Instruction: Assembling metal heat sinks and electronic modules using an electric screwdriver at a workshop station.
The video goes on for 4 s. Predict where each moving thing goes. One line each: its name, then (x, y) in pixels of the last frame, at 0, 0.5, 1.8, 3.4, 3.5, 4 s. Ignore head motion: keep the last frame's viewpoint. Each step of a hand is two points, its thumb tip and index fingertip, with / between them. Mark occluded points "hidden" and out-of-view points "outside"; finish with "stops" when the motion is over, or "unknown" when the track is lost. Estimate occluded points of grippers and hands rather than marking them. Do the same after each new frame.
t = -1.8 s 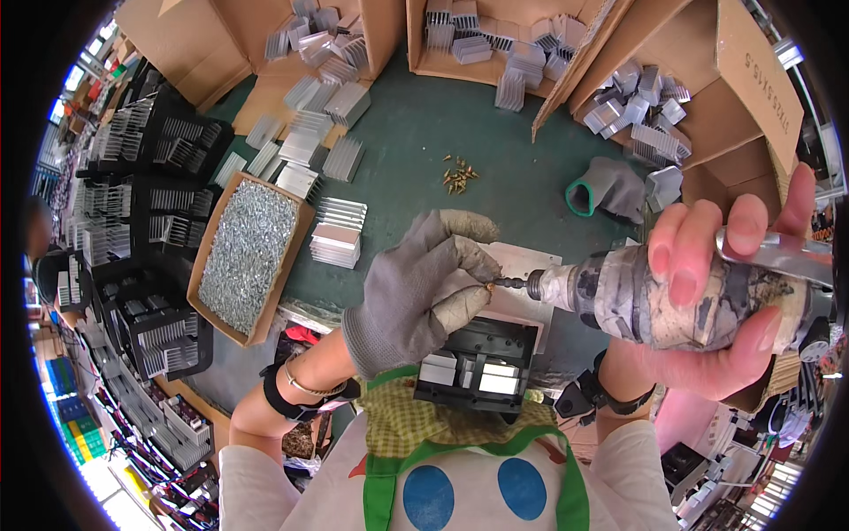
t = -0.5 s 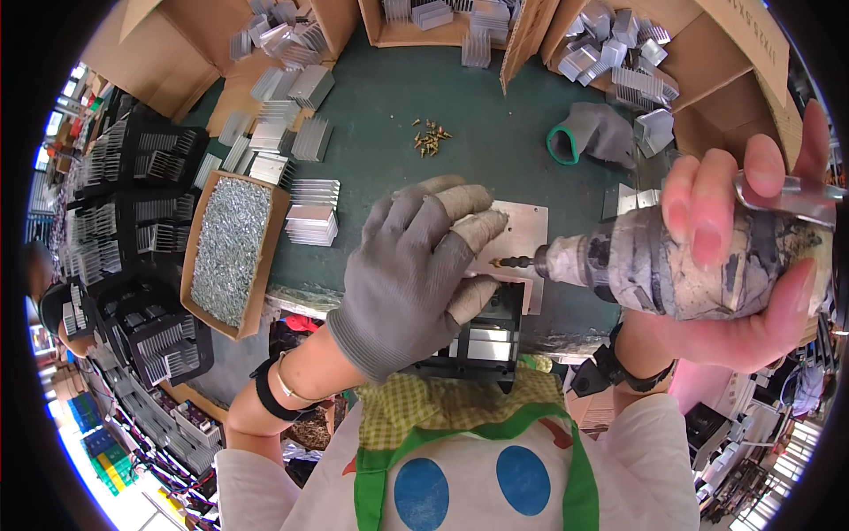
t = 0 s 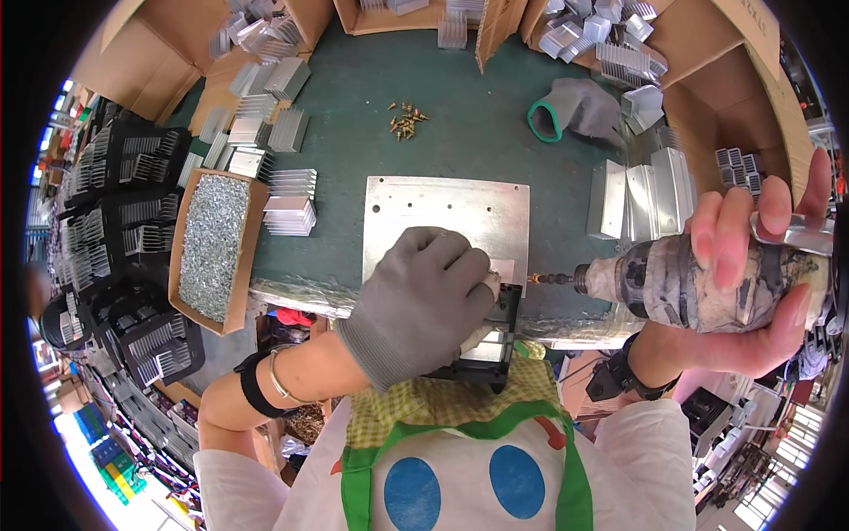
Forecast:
tape-wrapped power screwdriver: (696, 281) (684, 281) (665, 285) (606, 248) (582, 250) (527, 231)
black frame with fitted heat sinks: (471, 332) (467, 317) (487, 315) (456, 318) (473, 309) (478, 306)
left hand: (472, 327)/(485, 285) (483, 317)/(477, 256) (485, 297)/(487, 261) (428, 278)/(422, 201) (431, 304)/(426, 235) (441, 297)/(423, 251)
right hand: (795, 301)/(799, 152) (775, 283)/(758, 127) (658, 308)/(696, 78) unknown

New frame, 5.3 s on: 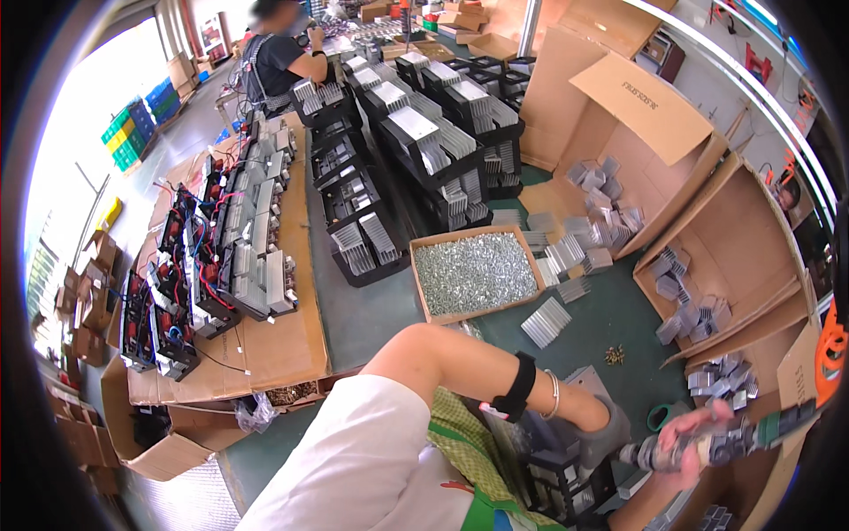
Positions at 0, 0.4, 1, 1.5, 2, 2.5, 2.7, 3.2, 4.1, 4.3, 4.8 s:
tape-wrapped power screwdriver: (703, 445) (737, 444) (710, 387) (706, 399) (707, 402) (710, 389) (711, 385) stops
black frame with fitted heat sinks: (564, 465) (520, 360) (305, 96) (312, 116) (328, 114) hidden hidden hidden hidden hidden hidden
small aluminium heat sink: (540, 328) (540, 328) (540, 328) (540, 328) (540, 328) (540, 328) (549, 334) (587, 385) (557, 436) (563, 434) (572, 432)
small aluminium heat sink: (670, 329) (670, 329) (670, 329) (670, 329) (670, 329) (670, 329) (670, 329) (677, 323) (626, 388) (607, 409) (607, 409)
left hand: (577, 474)/(596, 454) (517, 331)/(520, 293) (278, 89)/(291, 73) (286, 115)/(293, 100) (314, 96)/(306, 98) (460, 142)/(479, 111) (531, 338)/(564, 324) (574, 404)/(597, 369) (531, 435)/(571, 427) (537, 438)/(576, 425) (582, 423)/(606, 397)
right hand: (687, 457)/(723, 398) (788, 444)/(798, 416) (713, 368)/(722, 361) (722, 376)/(727, 371) (723, 378)/(731, 373) (710, 370)/(720, 366) (709, 384)/(731, 383) (644, 325)/(679, 305) (591, 419)/(612, 370) (649, 439)/(675, 412) (714, 439)/(725, 429)

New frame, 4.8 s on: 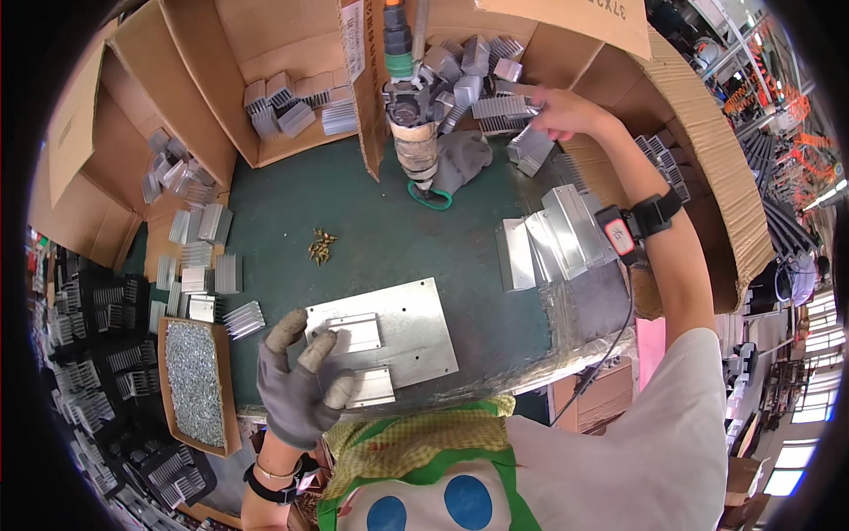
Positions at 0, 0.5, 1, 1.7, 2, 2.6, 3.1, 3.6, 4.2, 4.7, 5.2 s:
long aluminium heat sink: (568, 173) (572, 168) (435, 295) (414, 349) (408, 350) (419, 355) stops
black plastic frame: hidden hidden hidden hidden hidden hidden (696, 385) (371, 355) (385, 356) (395, 363) (396, 362)
left hand: (356, 374)/(332, 336) (338, 356)/(315, 320) (361, 334)/(347, 310) (389, 396)/(377, 364) (370, 385)/(338, 329) (334, 334)/(332, 305) (298, 325)/(306, 299) (279, 360)/(276, 310) (352, 357)/(320, 302) (346, 354)/(321, 299) (340, 346)/(318, 292)
right hand: (533, 129)/(533, 105) (567, 151)/(579, 119) (475, 324)/(496, 265) (444, 332)/(393, 320) (418, 346)/(402, 284) (733, 344)/(747, 341) (706, 408)/(716, 385) (431, 363)/(433, 316) (428, 358)/(444, 306) (410, 291)/(408, 265) (436, 309)/(436, 278)

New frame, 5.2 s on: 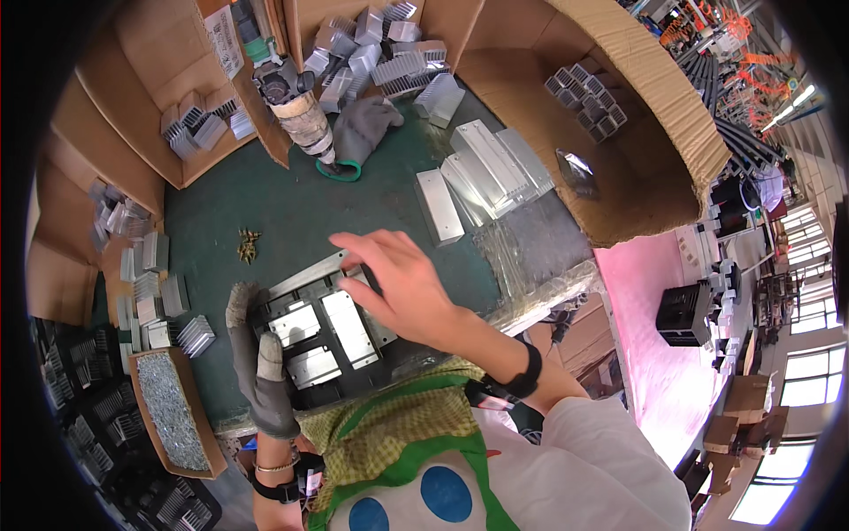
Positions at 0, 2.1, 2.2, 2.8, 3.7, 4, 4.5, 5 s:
foil snack bag: (576, 174) (253, 247) (250, 248) (242, 245) (251, 257) (263, 283) hidden hidden
left hand: (266, 334)/(243, 288) (197, 251)/(218, 212) (182, 255)/(212, 209) (170, 257)/(207, 219) (231, 259)/(216, 241) (185, 306)/(203, 277) (320, 486)/(332, 474) (337, 493)/(336, 490)
right hand: (352, 276)/(344, 244) (236, 259)/(226, 245) (235, 261)/(226, 247) (313, 468)/(278, 475) (346, 495)/(344, 465) (281, 286)/(235, 226) (318, 276)/(297, 177) (370, 238)/(343, 168)

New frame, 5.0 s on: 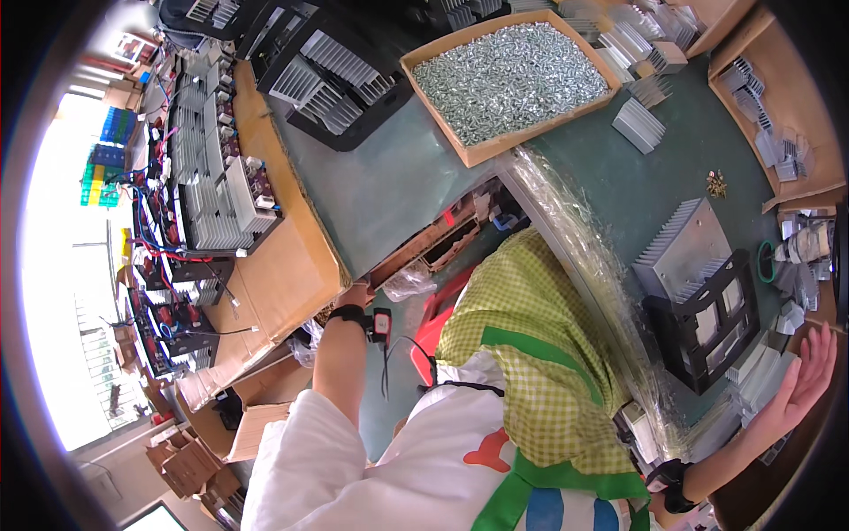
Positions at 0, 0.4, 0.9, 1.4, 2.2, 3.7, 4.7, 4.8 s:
left hand: (366, 281)/(368, 278) (373, 258)/(374, 253) (416, 275)/(422, 273) (500, 285)/(499, 274) (405, 256)/(400, 251) (384, 281)/(388, 279) stops
right hand: (805, 361)/(830, 336) (795, 367)/(819, 348) (799, 381)/(788, 388) (790, 379)/(779, 381) (777, 386)/(782, 369) (804, 346)/(821, 334) (809, 351)/(788, 363) (809, 352)/(789, 364)

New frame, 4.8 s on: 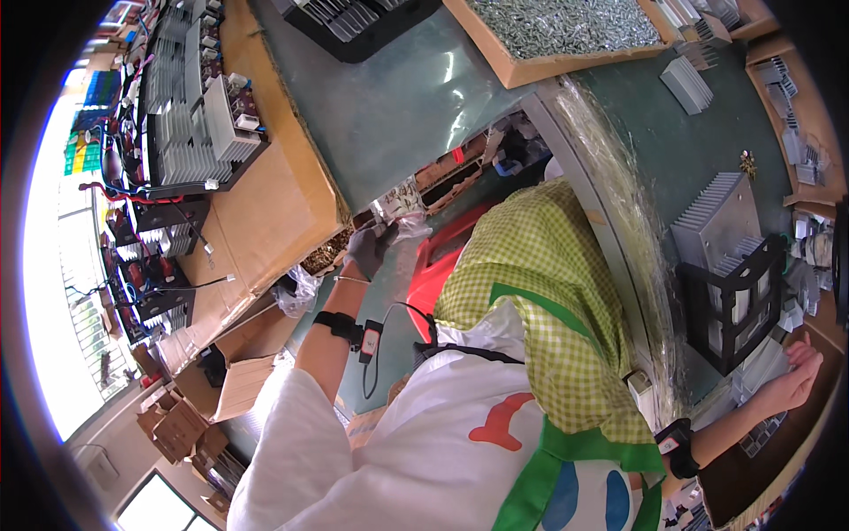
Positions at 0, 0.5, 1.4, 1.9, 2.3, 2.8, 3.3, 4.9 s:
foil snack bag: (399, 204) (400, 203) (402, 199) (403, 199) (408, 201) (414, 204) (396, 217) (441, 216)
left hand: (383, 223)/(388, 217) (381, 224)/(385, 214) (383, 221)/(388, 213) (384, 222)/(383, 211) (387, 221)/(392, 212) (395, 220)/(399, 213) (414, 211)/(433, 215) (418, 219)/(423, 208)
right hand: (814, 355)/(795, 361) (812, 353)/(795, 363) (809, 358)/(792, 368) (811, 364)/(808, 352) (809, 370)/(806, 367) (806, 363)/(810, 365) (805, 365)/(811, 365) (799, 367)/(803, 358)

